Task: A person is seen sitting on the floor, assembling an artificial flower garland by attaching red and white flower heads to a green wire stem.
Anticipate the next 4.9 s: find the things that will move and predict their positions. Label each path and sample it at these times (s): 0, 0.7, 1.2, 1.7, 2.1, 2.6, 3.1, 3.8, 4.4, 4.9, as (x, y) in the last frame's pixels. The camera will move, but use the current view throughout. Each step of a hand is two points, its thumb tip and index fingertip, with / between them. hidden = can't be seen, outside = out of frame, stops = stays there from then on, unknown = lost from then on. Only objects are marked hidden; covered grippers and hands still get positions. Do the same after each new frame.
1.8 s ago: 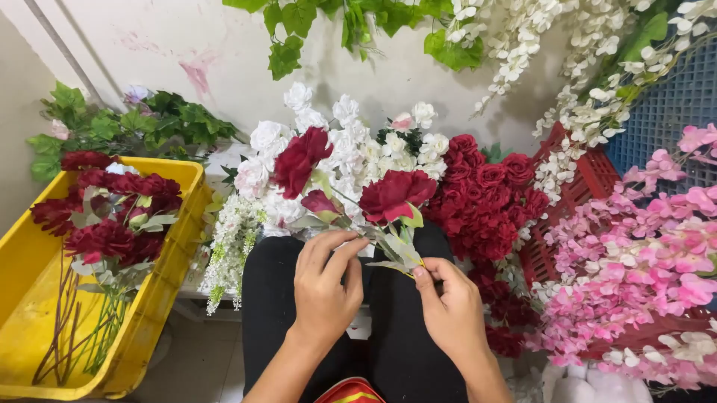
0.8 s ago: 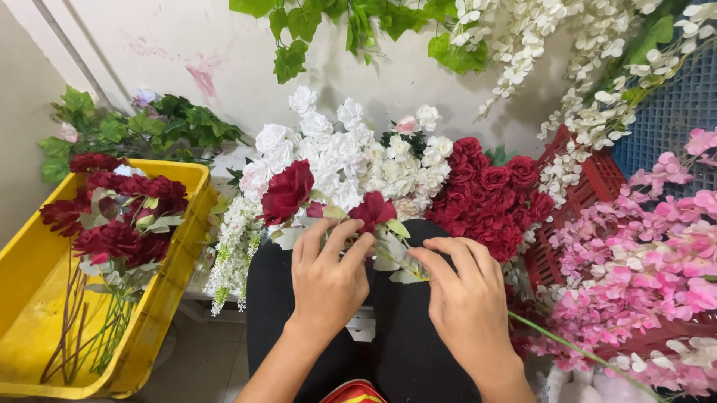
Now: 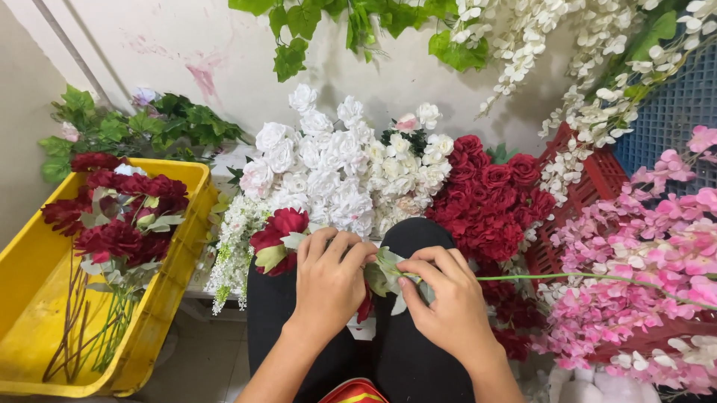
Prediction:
left hand: (363, 255)/(371, 248) (360, 266)/(375, 257) (363, 260)/(378, 253) (378, 265)/(382, 254) (374, 275)/(369, 236) (365, 261)/(362, 258) (372, 271)/(370, 272) (348, 257)/(351, 249) (349, 260)/(355, 252) (348, 264)/(356, 255)
right hand: (405, 284)/(400, 270) (403, 278)/(398, 267) (398, 281)/(394, 270) (406, 274)/(407, 255) (408, 265)/(402, 253) (394, 277)/(393, 261) (392, 276)/(397, 270) (400, 276)/(403, 262) (392, 269)/(393, 264) (391, 269)/(391, 263)

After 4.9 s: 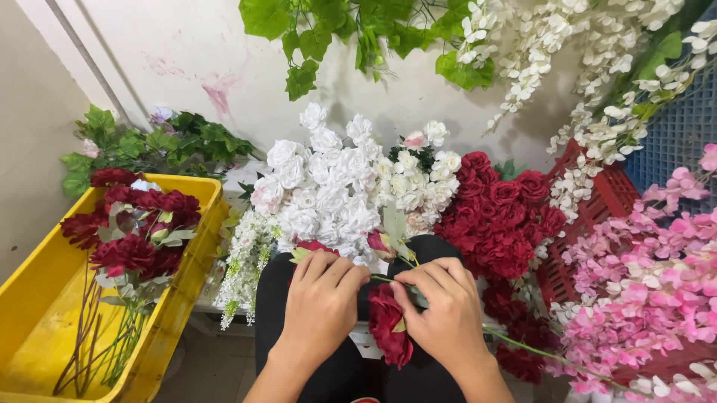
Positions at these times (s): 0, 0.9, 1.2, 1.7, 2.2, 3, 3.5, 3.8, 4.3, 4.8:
dark red artificial flower sprig with long green stem: (385, 298) (387, 284) (391, 286) (392, 286) (396, 255) (392, 241) (388, 241) (382, 243) (374, 253) (379, 253)
left hand: (357, 282)/(365, 274) (349, 262)/(356, 255) (372, 283)/(386, 267) (374, 275)/(385, 264) (391, 287)/(400, 267) (375, 263)/(383, 242) (363, 264)/(370, 258) (360, 265)/(367, 256) (343, 251)/(351, 239) (356, 268)/(363, 256)
right hand: (399, 288)/(399, 281) (412, 295)/(411, 282) (413, 294)/(411, 280) (413, 298)/(410, 281) (408, 268)/(404, 252) (406, 266)/(406, 255) (410, 264)/(394, 249) (398, 273)/(388, 261) (395, 277)/(394, 265) (394, 275)/(394, 267)

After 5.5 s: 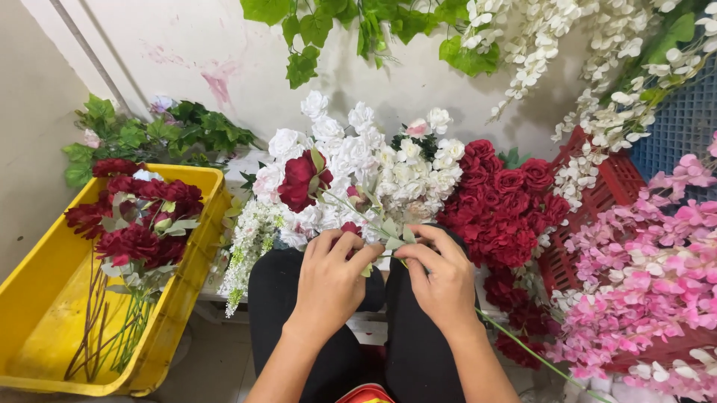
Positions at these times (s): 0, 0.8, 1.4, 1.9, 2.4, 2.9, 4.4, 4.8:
dark red artificial flower sprig with long green stem: (384, 233) (378, 248) (380, 248) (393, 248) (328, 247) (281, 263) (315, 331) (299, 342)
left hand: (358, 265)/(378, 245) (359, 256)/(369, 257) (359, 255)/(367, 251) (371, 258)/(393, 234) (400, 273)/(411, 247) (405, 274)/(401, 252) (418, 270)/(423, 259) (398, 264)/(408, 254)
right hand: (409, 260)/(401, 254) (396, 272)/(391, 265) (394, 271)/(390, 262) (420, 266)/(411, 241) (425, 270)/(422, 261) (442, 270)/(447, 260) (446, 282)/(448, 282) (433, 262)/(436, 254)

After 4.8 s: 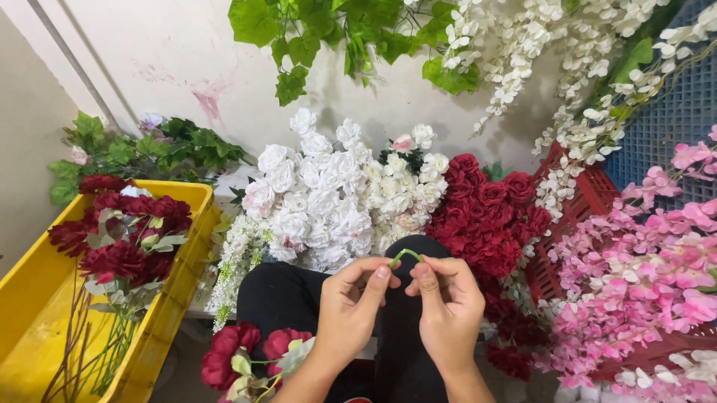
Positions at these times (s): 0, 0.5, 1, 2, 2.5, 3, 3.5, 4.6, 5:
dark red artificial flower sprig with long green stem: (289, 356) (284, 351) (294, 349) (288, 353) (289, 354) (296, 352) (290, 355) (299, 358) (307, 356)
left hand: (385, 275)/(394, 265) (382, 289)/(385, 281) (389, 301)/(394, 290) (387, 294)/(395, 298) (385, 299)/(398, 297) (390, 323)/(391, 289) (373, 317)/(387, 301) (377, 301)/(375, 294) (380, 307)/(380, 294)
right hand: (419, 272)/(422, 264) (392, 274)/(419, 228) (403, 274)/(394, 269) (409, 269)/(397, 272) (420, 263)/(404, 265) (433, 256)/(417, 256) (424, 258)/(409, 262) (429, 254)/(416, 256) (429, 254)/(416, 255)

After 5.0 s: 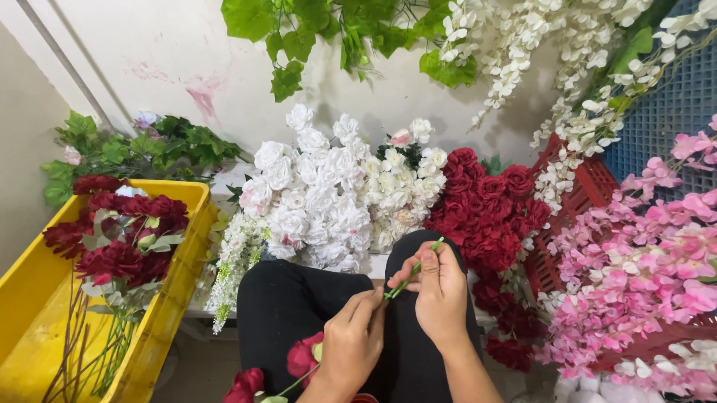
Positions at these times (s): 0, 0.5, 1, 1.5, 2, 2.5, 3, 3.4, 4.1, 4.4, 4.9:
dark red artificial flower sprig with long green stem: (308, 356) (308, 360) (353, 378) (279, 352) (280, 356) (286, 355) (276, 356) (275, 358) (271, 361) (278, 360) (334, 364)
left hand: (380, 306)/(380, 293) (383, 318)/(392, 309) (395, 337)/(401, 339) (357, 298)/(357, 285) (363, 306)/(371, 303) (367, 300)/(373, 305) (371, 289)/(374, 288) (375, 290)/(372, 290) (376, 282)/(381, 286) (381, 284)/(381, 290) (371, 276)/(376, 286)
right hand: (428, 252)/(416, 254) (428, 251)/(415, 261) (427, 247)/(417, 265) (415, 238)/(397, 229) (409, 241)/(397, 237) (398, 240)/(392, 231) (394, 249)/(387, 240) (398, 250)/(391, 238) (400, 249)/(390, 245) (403, 251)/(390, 239) (402, 249)/(391, 238)

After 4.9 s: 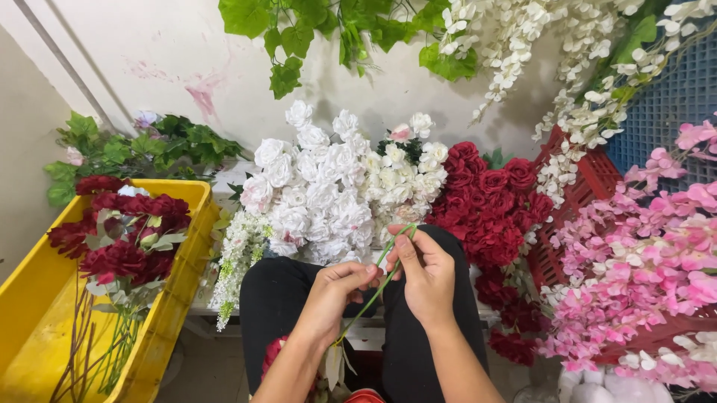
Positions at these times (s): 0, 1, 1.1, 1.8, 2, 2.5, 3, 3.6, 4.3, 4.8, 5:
dark red artificial flower sprig with long green stem: (334, 356) (280, 356) (279, 356) (279, 358) (282, 356) (284, 345) (284, 348) (286, 348) (278, 349) (274, 347) (278, 324)
left hand: (370, 269)/(376, 278) (372, 274)/(373, 283) (372, 275)/(380, 283) (376, 280)/(388, 304) (379, 280)/(382, 303) (380, 274)/(380, 299) (394, 277)/(393, 298) (394, 277)/(396, 304) (384, 273)/(379, 302) (382, 265)/(380, 288) (380, 266)/(394, 261)
right hand: (401, 241)/(390, 230) (390, 260)/(379, 240) (393, 259)/(385, 243) (396, 264)/(388, 258) (393, 266)/(388, 258) (395, 265)/(390, 240) (403, 272)/(398, 260) (400, 269)/(396, 268) (397, 266)/(392, 260) (396, 253)/(390, 239) (427, 246)/(421, 237)

